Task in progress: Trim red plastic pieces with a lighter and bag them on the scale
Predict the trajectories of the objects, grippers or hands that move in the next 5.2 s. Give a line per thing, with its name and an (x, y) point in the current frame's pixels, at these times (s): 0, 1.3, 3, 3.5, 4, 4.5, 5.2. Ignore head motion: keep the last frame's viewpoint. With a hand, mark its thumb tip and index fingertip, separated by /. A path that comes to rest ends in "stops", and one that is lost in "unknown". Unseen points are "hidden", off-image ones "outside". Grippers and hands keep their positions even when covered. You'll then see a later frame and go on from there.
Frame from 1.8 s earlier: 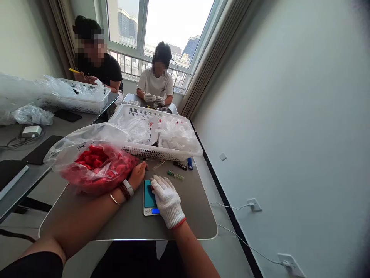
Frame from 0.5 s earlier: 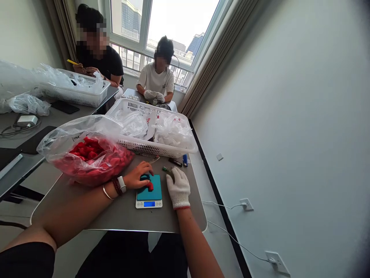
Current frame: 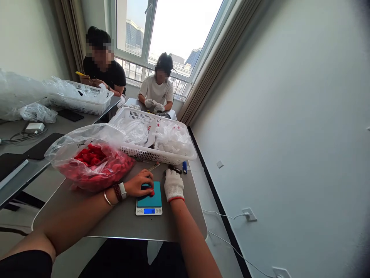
small red plastic piece: (150, 192) (149, 172) (152, 173) stops
translucent green lighter: (166, 173) (166, 175) (163, 176) (162, 176) stops
left hand: (154, 191)/(153, 190) (150, 172)/(149, 171) (152, 176)/(150, 174) stops
right hand: (169, 176)/(167, 174) (172, 169)/(164, 173) (164, 173)/(162, 168) (162, 173)/(162, 168) (162, 173)/(163, 168) (161, 174)/(162, 170) (158, 176)/(162, 170)

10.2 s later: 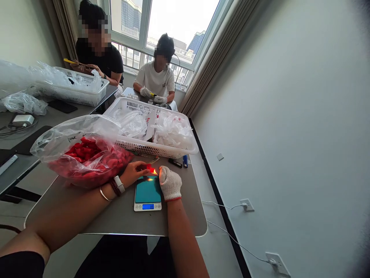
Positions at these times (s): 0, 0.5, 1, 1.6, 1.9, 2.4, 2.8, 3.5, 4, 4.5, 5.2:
translucent green lighter: (160, 175) (160, 175) (160, 175) (163, 170) hidden hidden hidden (173, 176) stops

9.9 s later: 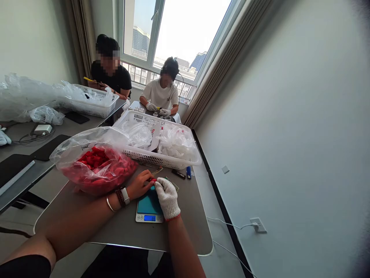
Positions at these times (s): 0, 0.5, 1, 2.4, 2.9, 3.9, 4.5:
left hand: (155, 180)/(154, 182) (154, 182)/(154, 183) (153, 179)/(156, 181) (153, 178)/(156, 175) (154, 179)/(150, 184) (153, 179)/(154, 183) (152, 180)/(157, 179)

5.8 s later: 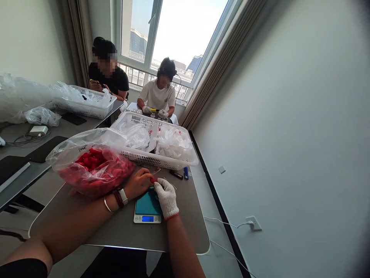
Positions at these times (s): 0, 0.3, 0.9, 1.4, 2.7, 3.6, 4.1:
left hand: (151, 183)/(153, 178) (151, 181)/(151, 181) (151, 182)/(156, 179) (152, 184)/(155, 182) (150, 180)/(149, 185) (151, 181)/(151, 180) (152, 183)/(153, 181)

